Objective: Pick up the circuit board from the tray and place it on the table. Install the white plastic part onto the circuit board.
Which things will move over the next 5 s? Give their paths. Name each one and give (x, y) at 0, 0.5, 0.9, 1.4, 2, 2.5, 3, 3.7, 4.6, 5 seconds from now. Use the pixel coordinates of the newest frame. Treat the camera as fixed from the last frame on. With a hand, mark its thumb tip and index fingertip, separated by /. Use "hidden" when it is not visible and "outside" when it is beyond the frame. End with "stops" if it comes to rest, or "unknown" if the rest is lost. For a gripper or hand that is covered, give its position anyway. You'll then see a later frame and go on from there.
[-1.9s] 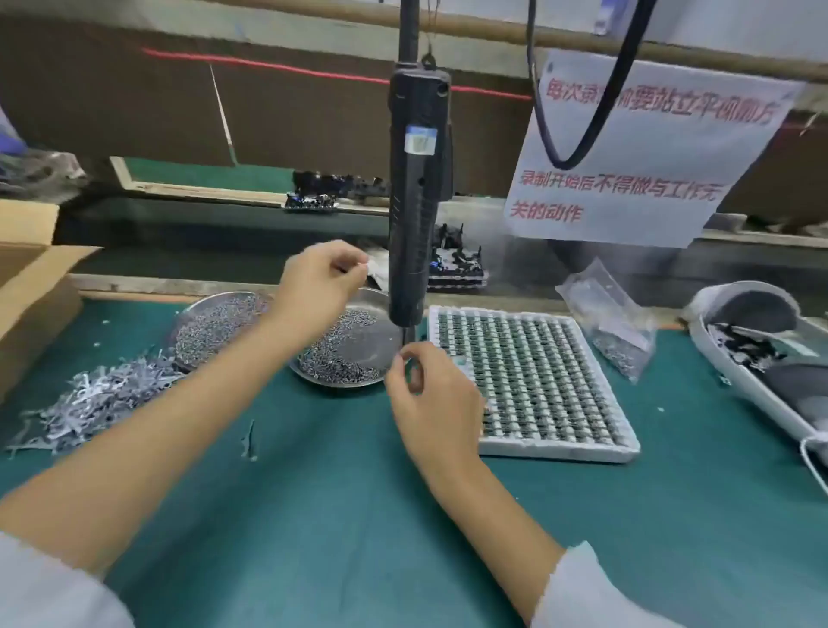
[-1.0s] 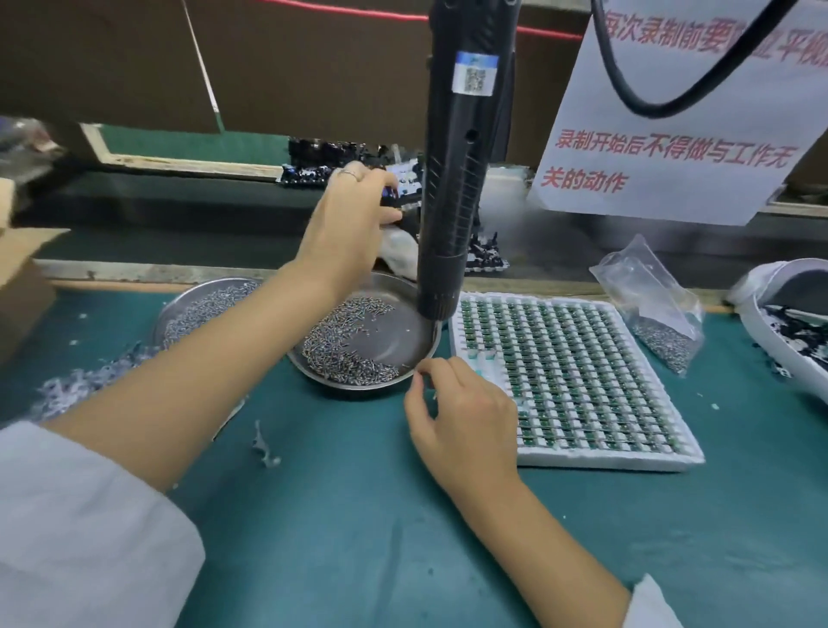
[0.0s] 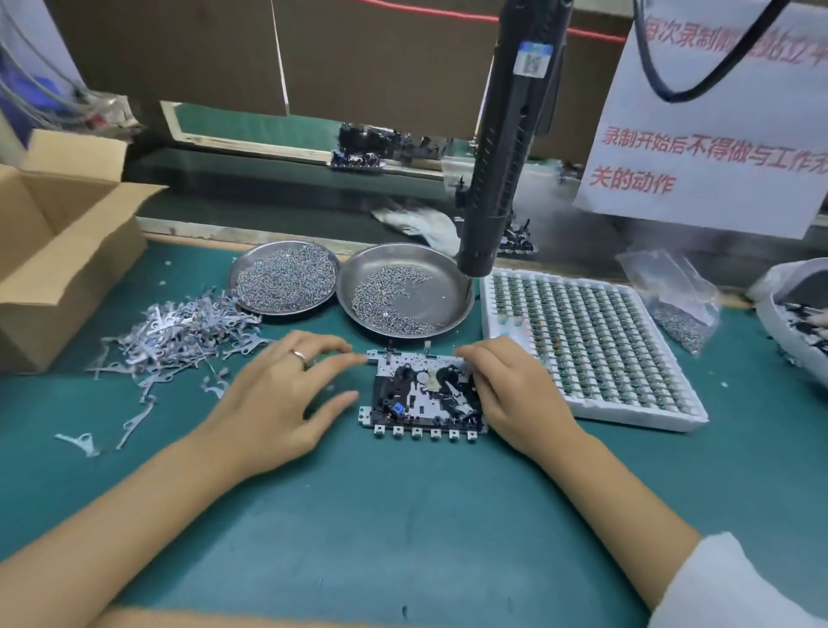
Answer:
small silvery-white lever: hidden hidden (430, 374) (429, 407) (428, 407) (433, 401) (431, 399) (427, 403) (437, 391) (439, 390)
left hand: (356, 392)/(359, 364) (412, 360)/(424, 352) (422, 369)/(428, 349) (424, 396)/(422, 379) (427, 399)/(426, 375) (425, 404)/(437, 378) (425, 406)/(432, 380) (423, 406)/(434, 370) (434, 405)/(438, 357) (295, 283)/(294, 265)
right hand: (480, 369)/(464, 354) (445, 362)/(431, 335) (438, 376)/(434, 365) (443, 401)/(434, 390) (437, 425)/(432, 401) (441, 412)/(432, 396) (450, 390)/(440, 385) (443, 403)/(446, 407) (457, 379)/(452, 390) (463, 365)/(455, 367)

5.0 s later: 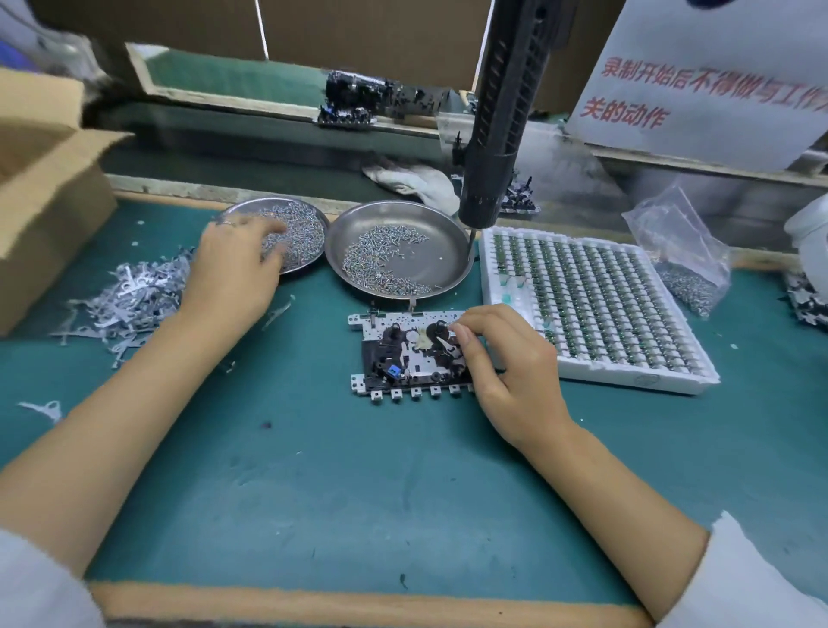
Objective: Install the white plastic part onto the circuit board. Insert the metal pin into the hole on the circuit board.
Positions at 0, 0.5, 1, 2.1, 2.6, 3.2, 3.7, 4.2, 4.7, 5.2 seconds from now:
small green and silver component: hidden hidden hidden hidden hidden hidden (544, 312) (506, 283) (439, 301) (436, 302)
left hand: (281, 241)/(280, 223) (287, 252)/(287, 249) (309, 231)/(313, 225) (428, 291)/(421, 256) (433, 303)/(435, 264) (417, 287)/(424, 276) (427, 305)/(431, 286) (430, 309)/(437, 292) stops
right hand: (464, 325)/(455, 329) (403, 282)/(403, 285) (399, 259)/(393, 261) (439, 285)/(419, 288) (439, 303)/(423, 304) (557, 320)/(532, 311) (562, 306)/(527, 294) (502, 289)/(501, 281) (443, 314)/(439, 294) (441, 306)/(433, 291)

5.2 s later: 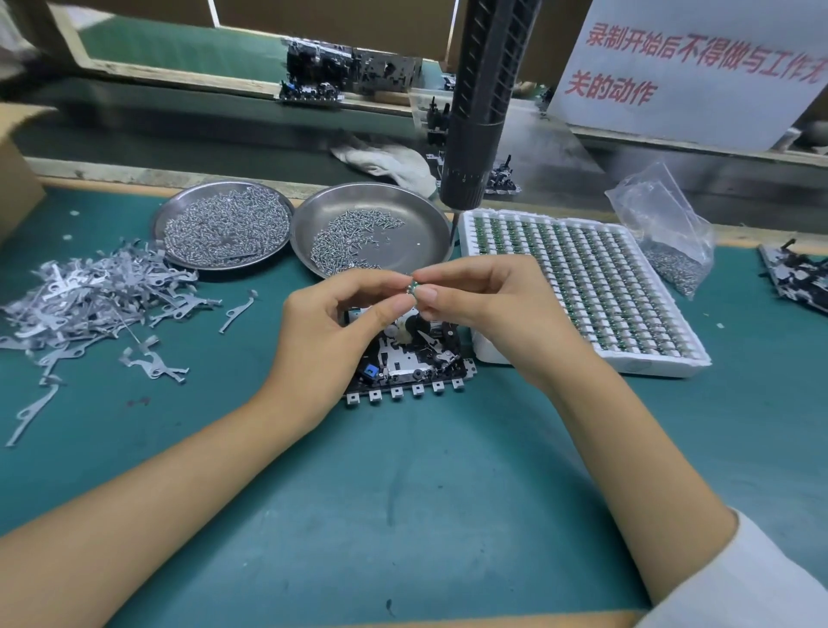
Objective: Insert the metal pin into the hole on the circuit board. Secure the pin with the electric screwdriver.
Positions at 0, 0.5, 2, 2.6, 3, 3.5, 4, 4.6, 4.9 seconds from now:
black and silver circuit board mechanism: (406, 355) (406, 355) (400, 355) (401, 345) (395, 349) (392, 353) stops
black electric screwdriver: (489, 75) (489, 75) (489, 75) (489, 75) outside (496, 105) (481, 147) (490, 147) (490, 149)
small green and silver component: (414, 290) (402, 294) (393, 368) (402, 364) (401, 367) stops
left hand: (411, 300)/(414, 281) (415, 296)/(399, 261) (401, 381)/(412, 334) (406, 377)/(411, 350) (409, 378)/(415, 353) (410, 383)/(411, 353) stops
right hand: (419, 295)/(411, 279) (407, 299)/(398, 283) (408, 375)/(397, 361) (465, 153)/(527, 83) (420, 74)/outside (414, 172)/(456, 165) (404, 193)/(446, 177) (407, 195)/(450, 172) (407, 197)/(450, 172)

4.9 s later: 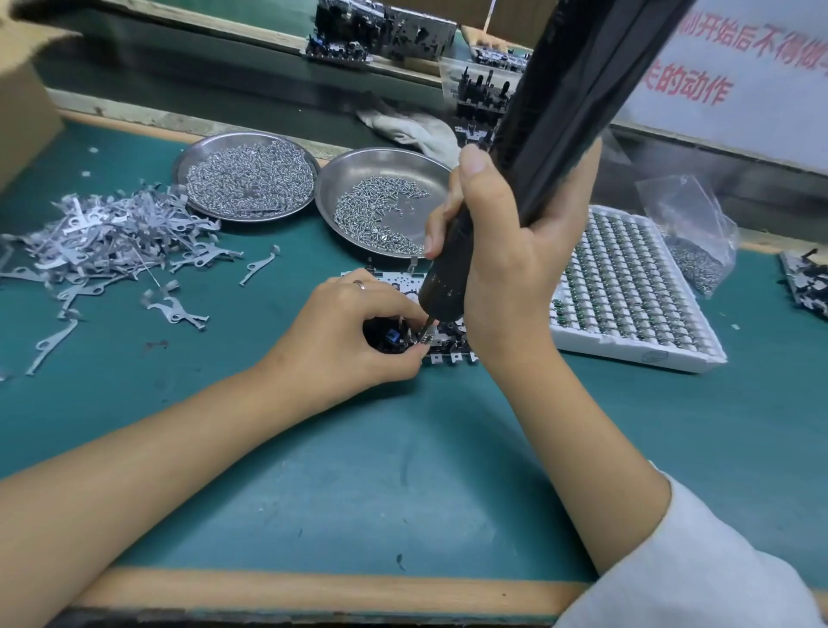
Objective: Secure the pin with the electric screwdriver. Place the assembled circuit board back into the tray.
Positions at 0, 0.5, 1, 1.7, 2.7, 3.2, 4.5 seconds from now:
black and silver circuit board mechanism: (417, 320) (416, 320) (421, 320) (405, 323) outside stops
black and silver circuit board mechanism: hidden hidden hidden hidden hidden (555, 121) (440, 11)
black electric screwdriver: (560, 106) (558, 107) (570, 107) outside stops
left hand: (427, 347)/(430, 325) (425, 347)/(428, 327) (424, 351)/(436, 322) (374, 244)/(394, 232) (389, 266)/(413, 264) (370, 197)/(387, 184) (396, 39)/(375, 4)
right hand: (458, 155)/(507, 131) (457, 159)/(506, 140) (477, 156)/(524, 136) (402, 312)/(403, 282) (733, 461)/(713, 381) (434, 306)/(411, 282) (434, 294)/(424, 236)

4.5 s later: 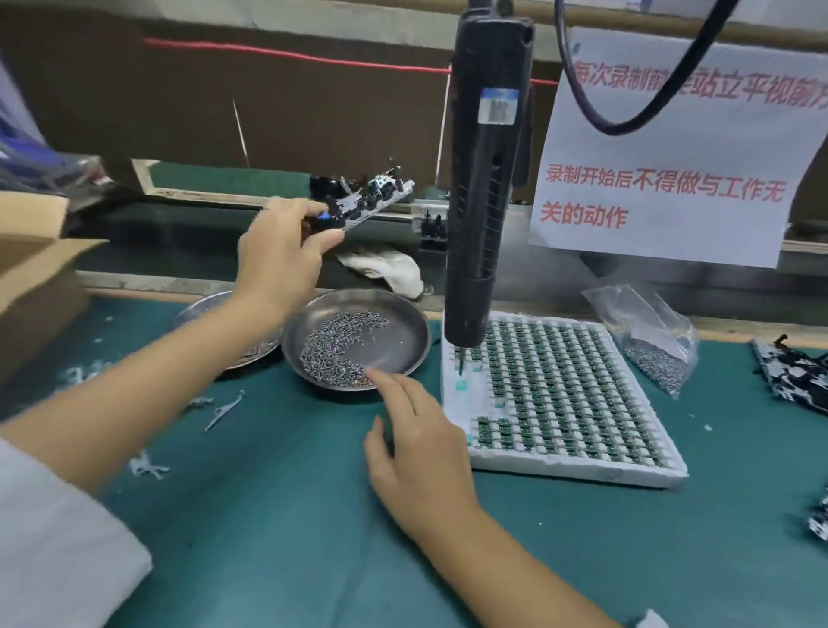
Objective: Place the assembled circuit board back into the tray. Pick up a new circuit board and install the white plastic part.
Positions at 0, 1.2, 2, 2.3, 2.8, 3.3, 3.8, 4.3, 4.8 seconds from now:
black and silver circuit board mechanism: (364, 203) (323, 455) (336, 447) stops
small silvery-white lever: hidden (244, 406) (342, 445) (336, 439) (334, 458) (337, 458) (342, 455) (338, 457) (351, 450)
left hand: (336, 222)/(321, 200) (240, 377)/(244, 374) (338, 447)/(337, 435) (333, 445)/(331, 434) (325, 459)/(326, 446) (326, 462)/(335, 443) (319, 465)/(340, 446) (324, 458)/(344, 425) (336, 460)/(345, 424)
right hand: (377, 426)/(366, 372) (337, 447)/(340, 412) (352, 439)/(340, 425) (353, 442)/(341, 426) (346, 473)/(335, 452) (356, 461)/(334, 445) (380, 470)/(351, 465) (361, 459)/(349, 455) (380, 420)/(364, 414)

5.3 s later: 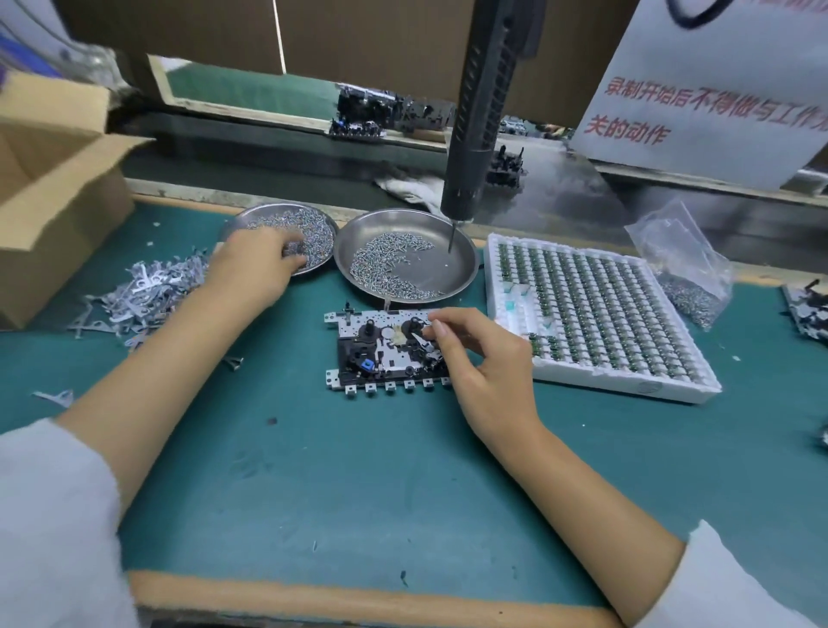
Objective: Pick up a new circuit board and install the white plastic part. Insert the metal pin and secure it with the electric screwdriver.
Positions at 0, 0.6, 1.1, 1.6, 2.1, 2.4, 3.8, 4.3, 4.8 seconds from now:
left hand: (303, 253)/(299, 233) (290, 237)/(291, 240) (289, 235)/(288, 245) (317, 243)/(314, 240) (397, 282)/(389, 248) (400, 290)/(396, 257) (389, 280)/(384, 258) (388, 279)/(385, 258) (405, 288)/(398, 262)
right hand: (439, 325)/(426, 317) (433, 331)/(420, 325) (435, 326)/(423, 318) (415, 281)/(397, 280) (409, 263)/(409, 252) (424, 269)/(418, 259) (399, 292)/(396, 280) (415, 283)/(409, 275) (412, 285)/(412, 260)

